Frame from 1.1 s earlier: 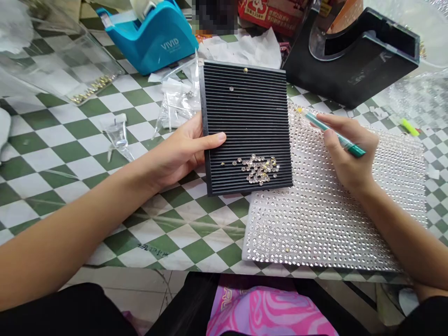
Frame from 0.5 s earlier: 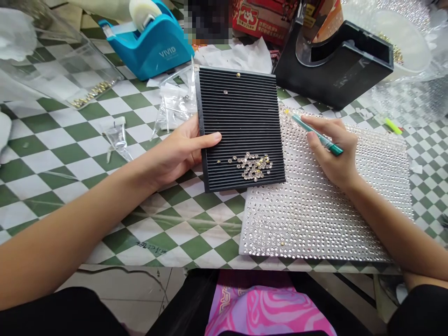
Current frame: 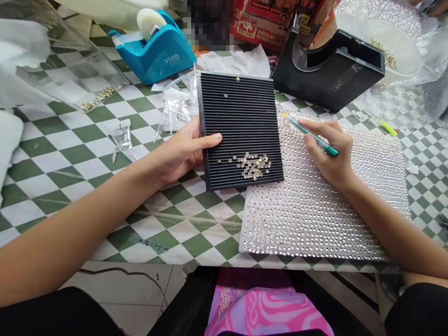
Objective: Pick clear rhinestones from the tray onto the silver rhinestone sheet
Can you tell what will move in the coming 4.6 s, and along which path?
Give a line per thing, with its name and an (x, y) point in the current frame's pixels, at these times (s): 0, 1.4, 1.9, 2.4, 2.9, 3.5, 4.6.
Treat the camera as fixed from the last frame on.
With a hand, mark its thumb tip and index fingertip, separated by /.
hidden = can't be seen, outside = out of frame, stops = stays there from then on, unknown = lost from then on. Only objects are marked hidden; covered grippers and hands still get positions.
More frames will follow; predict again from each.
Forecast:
black grooved rhinestone tray: (241, 131) (245, 134) (242, 133) (242, 133) (241, 134) (240, 133) (227, 116)
green wax-tipped picker pen: (311, 136) (307, 157) (300, 167) (302, 168) (326, 144) (321, 136) (324, 140)
left hand: (231, 137)/(233, 117) (233, 138)/(230, 120) (231, 136)/(229, 119) (231, 136)/(230, 119) (231, 137)/(230, 118) (230, 136)/(228, 120) (218, 123)/(216, 103)
right hand: (305, 136)/(295, 124) (299, 161)/(291, 151) (294, 170)/(284, 164) (295, 168)/(286, 164) (318, 143)/(309, 136) (313, 134)/(306, 130) (301, 141)/(299, 145)

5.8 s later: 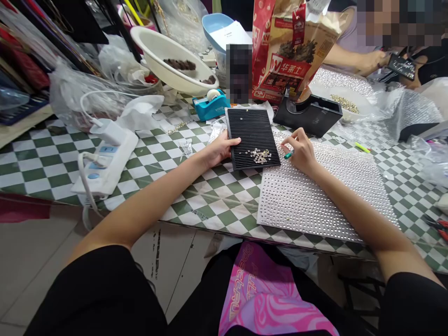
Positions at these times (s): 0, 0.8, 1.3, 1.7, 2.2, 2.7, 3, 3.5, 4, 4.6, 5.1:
black grooved rhinestone tray: (252, 138) (264, 148) (268, 156) (264, 151) (263, 150) (262, 150) (262, 149) (262, 149) (262, 149) (261, 148) (260, 146)
green wax-tipped picker pen: (290, 152) (303, 152) (299, 157) (321, 136) (309, 137) (299, 154) (298, 152) (296, 152) (294, 152) (293, 152) (301, 141)
left hand: (246, 140)/(243, 130) (254, 145)/(253, 142) (257, 153)/(258, 152) (254, 149)/(255, 146) (253, 149)/(253, 144) (253, 148)/(254, 145) (254, 149)/(254, 146) (254, 148)/(255, 144) stops
right hand: (283, 144)/(282, 147) (289, 143)/(288, 142) (287, 149)/(279, 147) (319, 128)/(311, 129) (296, 135)/(296, 129) (285, 155)/(283, 148) (285, 152)/(283, 146) (284, 151)/(282, 149) (283, 151)/(281, 148) (283, 152)/(280, 146) (292, 140)/(290, 136)

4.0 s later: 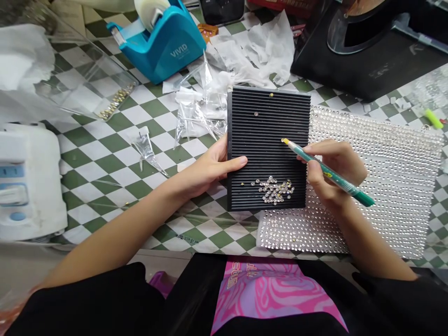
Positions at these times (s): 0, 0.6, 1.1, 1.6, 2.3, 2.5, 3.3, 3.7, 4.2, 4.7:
black grooved rhinestone tray: (268, 149) (267, 148) (265, 145) (267, 146) (267, 145) (268, 145) (268, 145) (268, 147) (265, 144) (255, 130)
green wax-tipped picker pen: (328, 172) (324, 168) (351, 159) (333, 166) (325, 167) (323, 164) (323, 165) (325, 165) (355, 158) (352, 137)
left hand: (255, 158)/(257, 131) (254, 156)/(257, 132) (255, 156)/(256, 129) (253, 158)/(255, 130) (255, 157)/(257, 132) (256, 158)/(257, 133) (255, 157)/(257, 133) (254, 161)/(256, 134) (252, 157)/(255, 128) (243, 148)/(240, 118)
right hand: (306, 161)/(304, 156) (304, 160)/(302, 154) (330, 150)/(328, 141) (311, 157)/(310, 149) (305, 158)/(302, 151) (304, 158)/(302, 150) (305, 159)/(303, 151) (306, 158)/(305, 150) (334, 149)/(332, 142) (332, 128)/(330, 124)

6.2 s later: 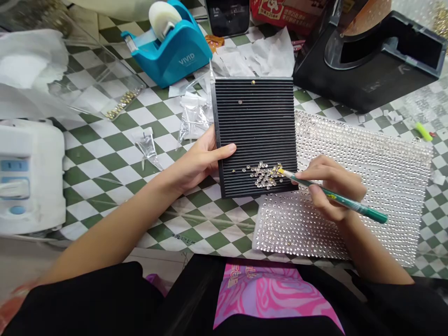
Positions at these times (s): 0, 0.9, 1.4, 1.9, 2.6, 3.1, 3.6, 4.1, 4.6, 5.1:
green wax-tipped picker pen: (333, 196) (359, 179) (338, 156) (343, 199) (339, 205) (336, 157) (351, 170) (333, 199) (340, 162) (341, 161)
right hand: (307, 186)/(294, 181) (334, 164)/(326, 159) (319, 144)/(314, 140) (315, 180)/(305, 182) (311, 185)/(299, 191) (322, 146)/(315, 138) (327, 157)/(320, 149) (307, 186)/(294, 190) (324, 152)/(316, 144) (321, 152)/(313, 144)

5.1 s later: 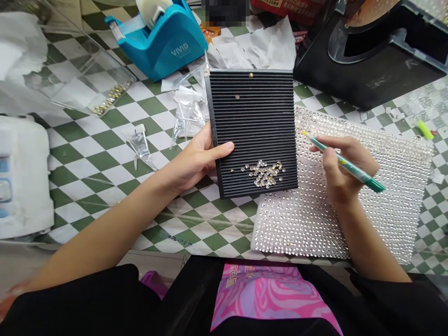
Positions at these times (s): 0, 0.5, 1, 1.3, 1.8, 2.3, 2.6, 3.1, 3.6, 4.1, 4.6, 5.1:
green wax-tipped picker pen: (343, 161) (333, 201) (357, 183) (336, 155) (348, 174) (321, 193) (333, 188) (327, 193) (323, 196) (321, 195) (360, 161) (340, 145)
right hand: (323, 151)/(315, 144) (305, 185)/(294, 190) (333, 164)/(322, 159) (319, 144)/(312, 136) (325, 159)/(315, 152) (300, 181)/(285, 179) (311, 177)/(299, 171) (306, 180)/(291, 177) (302, 182)/(286, 183) (300, 182)/(287, 179) (337, 147)/(330, 138) (322, 135)/(313, 129)

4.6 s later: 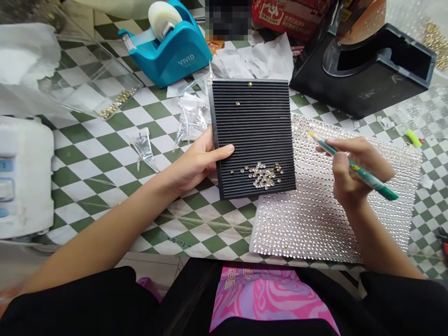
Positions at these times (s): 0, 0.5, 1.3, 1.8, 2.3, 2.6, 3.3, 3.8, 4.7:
green wax-tipped picker pen: (352, 166) (334, 150) (323, 194) (321, 195) (312, 192) (316, 189) (334, 146) (324, 188) (337, 148)
right hand: (332, 152)/(324, 144) (317, 141)/(309, 135) (299, 181)/(283, 186) (295, 183)/(284, 183) (289, 183)/(276, 180) (295, 179)/(282, 175) (317, 137)/(308, 132) (300, 176)/(284, 179) (317, 139)/(309, 134)

